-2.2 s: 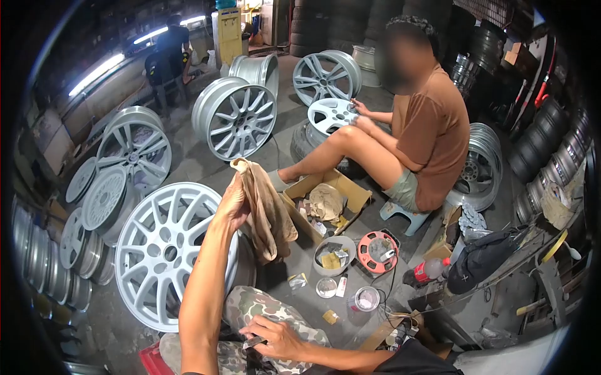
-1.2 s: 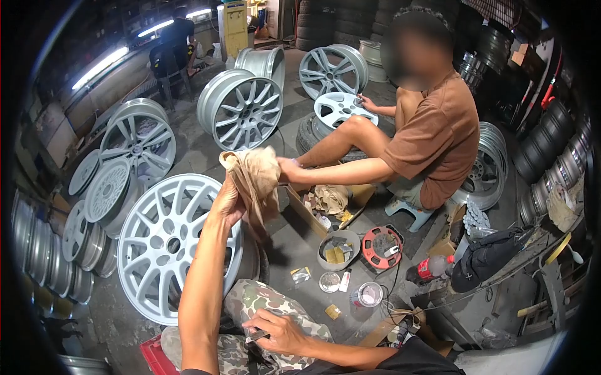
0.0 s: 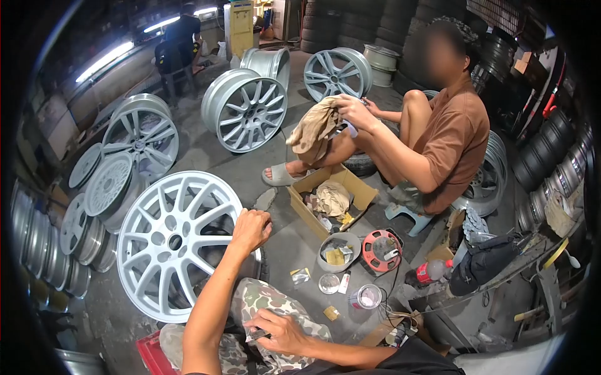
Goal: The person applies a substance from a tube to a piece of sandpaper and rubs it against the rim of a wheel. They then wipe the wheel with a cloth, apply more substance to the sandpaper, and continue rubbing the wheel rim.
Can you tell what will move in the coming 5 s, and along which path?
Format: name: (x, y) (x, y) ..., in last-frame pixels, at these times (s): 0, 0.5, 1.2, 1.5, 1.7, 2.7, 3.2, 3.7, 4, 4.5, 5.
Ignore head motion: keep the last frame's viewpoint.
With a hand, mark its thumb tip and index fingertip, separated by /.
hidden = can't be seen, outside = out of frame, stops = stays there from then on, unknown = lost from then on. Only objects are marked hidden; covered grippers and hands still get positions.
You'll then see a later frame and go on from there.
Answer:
small flat metal putty blade: (258, 335) (257, 335) (257, 335) (257, 336) (260, 331) (252, 265) (250, 276) (252, 276) (258, 268) (246, 286) (255, 276)
left hand: (269, 227)/(267, 224) (269, 227)/(268, 224) (279, 185)/(278, 192) (204, 160)/(238, 155) (168, 188)/(201, 169) (156, 231)/(208, 169) unknown
right hand: (262, 333)/(248, 323) (261, 337)/(251, 324) (262, 333)/(250, 323) (259, 334)/(250, 325) (261, 334)/(253, 325) (259, 269)/(258, 280) (256, 281)/(259, 296) (256, 280)/(261, 295) (264, 274)/(266, 288) (253, 286)/(257, 299) (261, 287)/(260, 303)

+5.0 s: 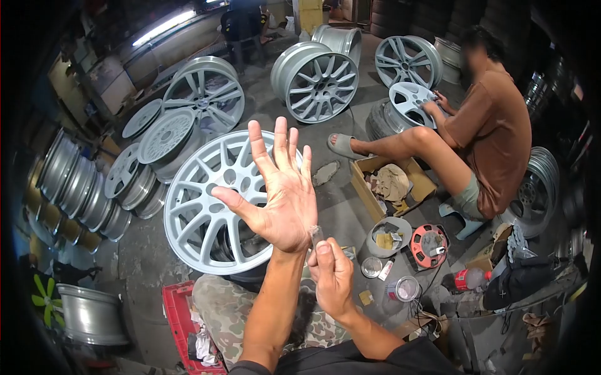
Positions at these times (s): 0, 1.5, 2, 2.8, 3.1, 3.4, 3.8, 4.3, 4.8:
small flat metal putty blade: (316, 235) (326, 217) (311, 205) (312, 205) (315, 199) (314, 207) (310, 208) (315, 208) (319, 228)
left hand: (208, 197)/(256, 121) (201, 287)/(192, 263) (185, 262)/(182, 232) (223, 277)/(210, 262) (221, 276)/(210, 262) (224, 276)/(211, 264) (224, 276)/(214, 266) (220, 275)/(212, 267) (192, 287)/(186, 265)
right hand: (320, 247)/(313, 265) (333, 226)/(328, 219) (314, 214)/(314, 202) (322, 212)/(318, 199) (324, 206)/(321, 193) (324, 212)/(319, 200) (310, 215)/(309, 207) (316, 215)/(315, 206) (323, 236)/(321, 228)

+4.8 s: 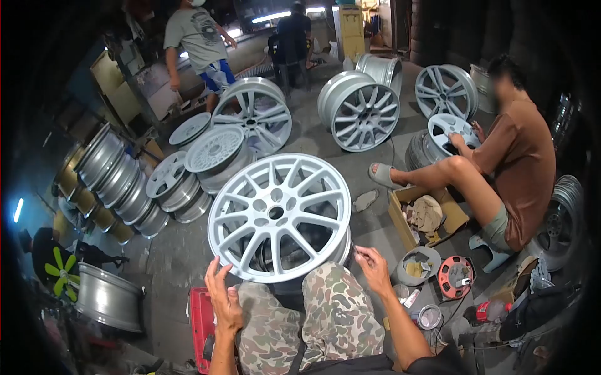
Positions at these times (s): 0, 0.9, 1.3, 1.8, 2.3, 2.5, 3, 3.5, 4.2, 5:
beige rag: (425, 213) (425, 213) (425, 213) (425, 213) (425, 213) (425, 213) (436, 207) (458, 197) (419, 221) (423, 222)
small flat metal putty blade: (355, 249) (386, 278) (421, 269) (431, 268) (423, 222) (431, 217) (455, 202) (489, 163) (467, 180) hidden
left hand: (234, 286)/(229, 267) (345, 283)/(344, 266) (395, 284)/(388, 269) (396, 279)/(388, 271) (390, 291)/(393, 278) (388, 288)/(390, 277) (387, 274)/(384, 268) (451, 193)/(443, 189) (434, 173)/(438, 185) (431, 205)/(423, 206)
right hand: (358, 257)/(357, 250) (392, 285)/(390, 279) (424, 274)/(423, 270) (431, 269)/(430, 270) (420, 227)/(427, 226) (419, 222)/(426, 222) (449, 199)/(453, 201) (482, 161)/(479, 162) (471, 188)/(463, 193) (427, 216)/(422, 209)

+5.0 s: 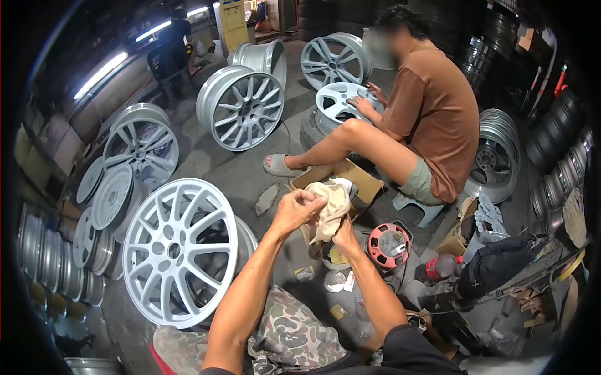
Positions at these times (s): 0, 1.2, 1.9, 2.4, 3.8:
beige rag: (329, 208) (308, 153) (339, 208) stops
round metal can lid: (335, 281) (335, 281) (335, 281) (335, 281) (373, 295)
left hand: (323, 197)/(315, 199) (325, 114)/(323, 118) (330, 236)/(334, 239) outside (261, 313)/(258, 307)
right hand: (323, 209)/(317, 201) (332, 328)/(331, 329) (330, 334)/(331, 333) (325, 312)/(328, 306) (370, 304)/(383, 291)

